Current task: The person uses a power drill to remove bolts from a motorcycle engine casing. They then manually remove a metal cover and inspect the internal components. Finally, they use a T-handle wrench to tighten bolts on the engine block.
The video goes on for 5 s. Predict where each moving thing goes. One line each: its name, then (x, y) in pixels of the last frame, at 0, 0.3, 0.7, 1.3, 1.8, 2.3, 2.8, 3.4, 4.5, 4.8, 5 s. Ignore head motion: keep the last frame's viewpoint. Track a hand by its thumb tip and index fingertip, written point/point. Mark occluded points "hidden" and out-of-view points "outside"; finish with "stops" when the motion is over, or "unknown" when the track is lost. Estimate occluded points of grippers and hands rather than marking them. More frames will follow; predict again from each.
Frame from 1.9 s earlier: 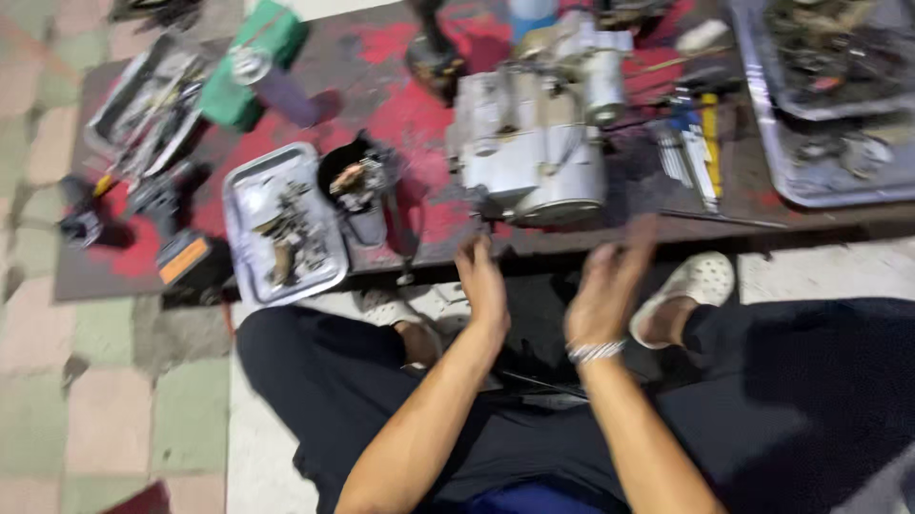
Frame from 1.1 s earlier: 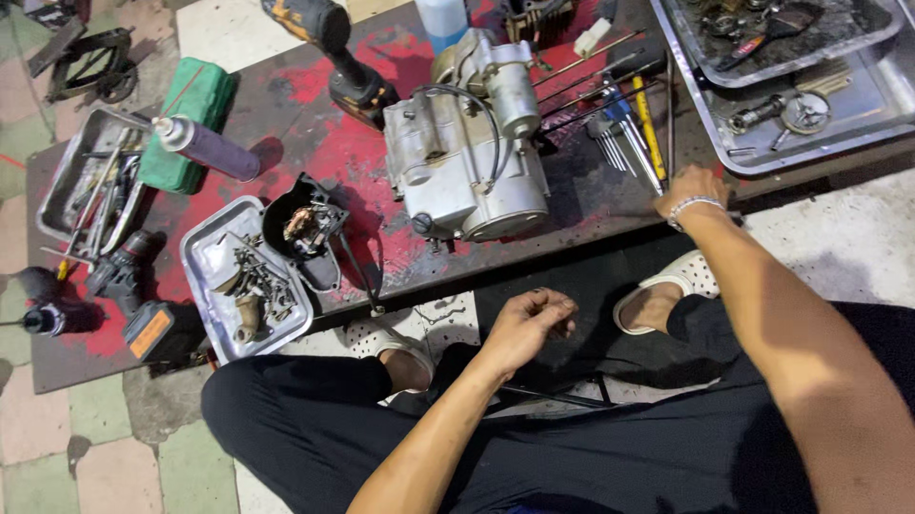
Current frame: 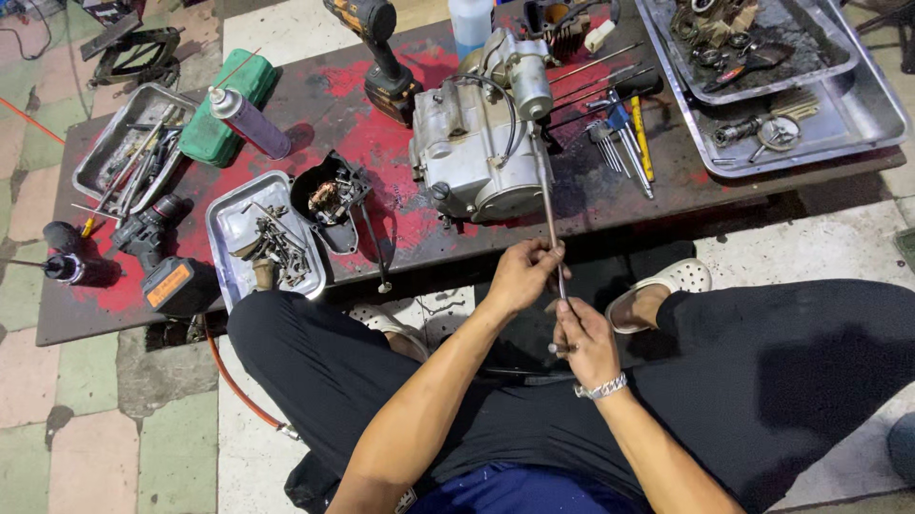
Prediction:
left hand: (562, 249)/(563, 251) (555, 247)/(558, 246) (561, 251)/(556, 239) (560, 335)/(554, 327) (557, 329)/(553, 323) (548, 335)/(544, 329) (576, 323)/(576, 325) (583, 335)/(572, 333) (519, 345)/(517, 374) (541, 263)/(532, 269) (563, 246)/(547, 257)
right hand: (560, 303)/(548, 313) (554, 297)/(544, 309) (551, 296)/(547, 306) (561, 303)/(567, 308) (557, 294)/(568, 312) (573, 330)/(560, 321) (580, 326)/(586, 314) (596, 318)/(598, 317) (560, 286)/(555, 285) (548, 287)/(550, 289) (544, 288)/(559, 292)

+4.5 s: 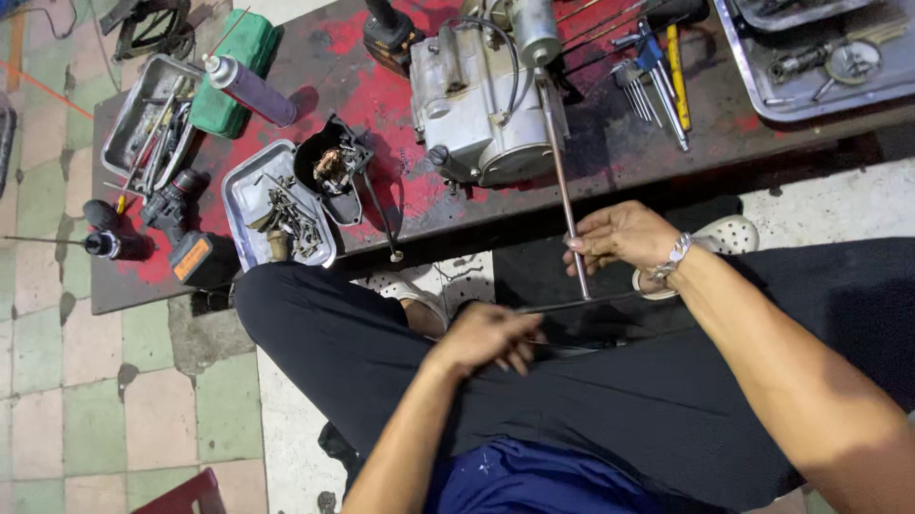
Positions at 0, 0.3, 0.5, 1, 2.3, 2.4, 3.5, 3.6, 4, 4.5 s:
T-handle socket wrench: (566, 203) (561, 201) (560, 198) (553, 201) (551, 215) (551, 216) (551, 218) (555, 219) (546, 218) (560, 246)
engine casing bolt: hidden hidden hidden (527, 83) (525, 93) (524, 94) (530, 97) (531, 95) (521, 99) (538, 109)
left hand: (526, 310)/(528, 338) (550, 218)/(541, 225) (576, 196)/(559, 209) (560, 180)/(563, 180) (554, 187)/(555, 190) (561, 188)/(551, 198) (557, 191)/(560, 195) (544, 172)/(530, 177) (529, 112)/(522, 95) (522, 144)/(529, 119)
right hand: (572, 242)/(569, 240) (559, 245)/(563, 244) (555, 245)/(574, 247) (559, 248)/(546, 259) (551, 250)/(553, 251) (544, 250)/(555, 258) (552, 258)/(555, 264) (548, 260)/(559, 263) (548, 248)/(542, 254) (549, 272)/(556, 284)

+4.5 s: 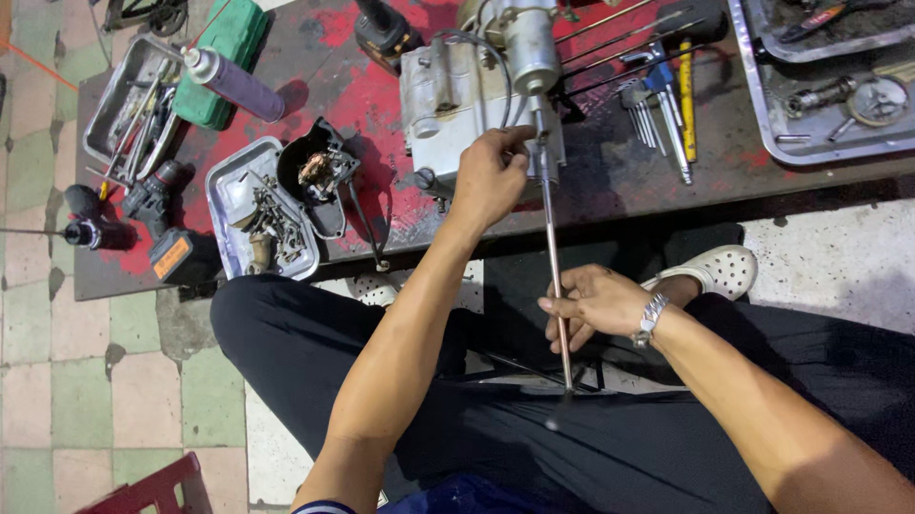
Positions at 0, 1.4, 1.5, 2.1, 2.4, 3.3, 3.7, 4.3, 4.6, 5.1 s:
T-handle socket wrench: (555, 271) (487, 322) (493, 328) (441, 279) (434, 271) (435, 276) (441, 272) (446, 268) (438, 268) (439, 274)
engine casing bolt: (539, 121) (301, 284) (298, 278) hidden hidden hidden hidden hidden hidden hidden
left hand: (519, 160)/(528, 131) (305, 283)/(301, 279) (308, 277)/(304, 274) (446, 264)/(459, 276) (439, 254)/(449, 274) (515, 367)/(495, 383) (497, 370)/(483, 377) (425, 317)/(427, 325) (412, 299)/(418, 295) (455, 265)/(458, 267)
right hand: (542, 300)/(549, 311) (492, 341)/(483, 328) (506, 354)/(492, 323) (449, 337)/(448, 329) (437, 329)/(434, 333) (461, 321)/(450, 359) (468, 316)/(461, 352) (431, 319)/(422, 316) (442, 312)/(445, 311) (443, 314)/(439, 320)

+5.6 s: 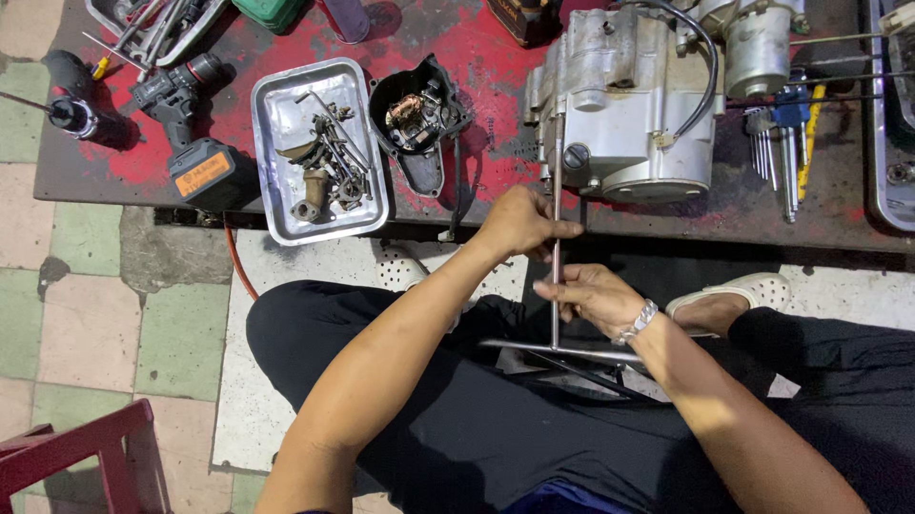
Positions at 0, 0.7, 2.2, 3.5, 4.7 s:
T-handle socket wrench: (556, 243) (551, 245) (553, 271) (528, 278) (543, 274)
engine casing bolt: (560, 100) (557, 105) (558, 136) hidden hidden
left hand: (568, 232)/(548, 233) (566, 229)/(558, 218) (560, 173)/(547, 155) (504, 263)/(498, 260) (530, 384)/(515, 375)
right hand: (541, 288)/(540, 291) (543, 290)/(534, 290) (539, 294)/(538, 304) (521, 346)/(530, 343) (524, 319)/(533, 320)

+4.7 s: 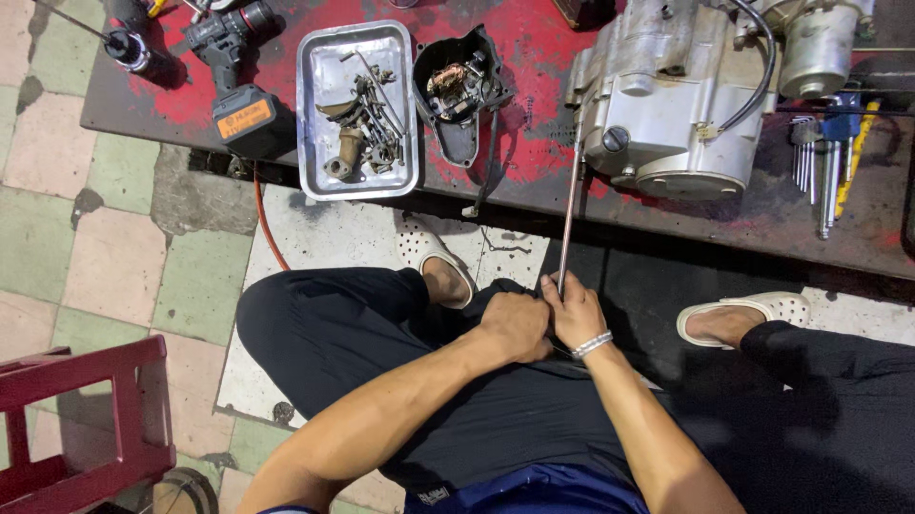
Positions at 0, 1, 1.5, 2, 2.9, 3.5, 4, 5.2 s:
left hand: (543, 343)/(528, 334) (574, 332)/(563, 309) (563, 223)/(552, 229) (574, 229)/(550, 219) (573, 219)/(549, 217) (575, 228)/(554, 232) (579, 223)/(574, 213) (572, 231)/(554, 231)
right hand: (543, 280)/(551, 282) (563, 256)/(552, 247) (551, 256)/(560, 256) (551, 260)/(547, 261) (553, 259)/(545, 259) (549, 269)/(557, 269) (551, 272)/(547, 274) (541, 273)/(546, 273)

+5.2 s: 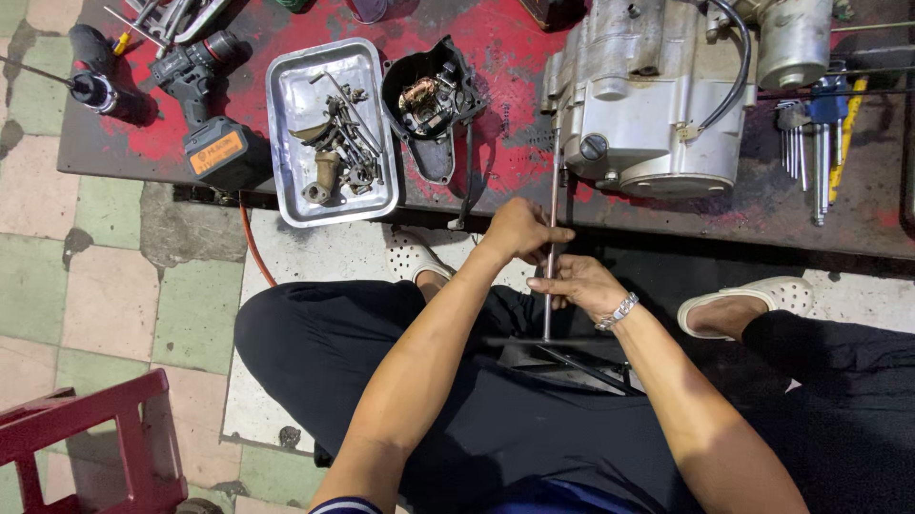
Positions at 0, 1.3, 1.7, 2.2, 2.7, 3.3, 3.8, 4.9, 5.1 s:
T-handle socket wrench: (550, 243) (538, 245) (541, 238) (550, 239) (550, 247) (551, 249) (539, 250) (510, 274) (516, 259)
engine casing bolt: hidden (549, 135) (554, 125) (562, 117) (555, 126) (557, 129) (551, 139) (335, 148) (309, 145)
left hand: (563, 238)/(545, 239) (542, 175)/(541, 150) (554, 174)/(542, 155) (568, 207)/(543, 204) (563, 238)/(541, 235) (570, 233)/(551, 231) (558, 186)/(543, 140) (354, 146)/(353, 153) (330, 143)/(306, 146)
right hand: (534, 283)/(540, 282) (533, 277)/(533, 277) (533, 276)/(531, 275) (547, 275)/(535, 275) (542, 275)/(544, 284) (530, 281)/(537, 288) (536, 283)/(527, 278) (515, 294)/(516, 289) (520, 281)/(519, 277)

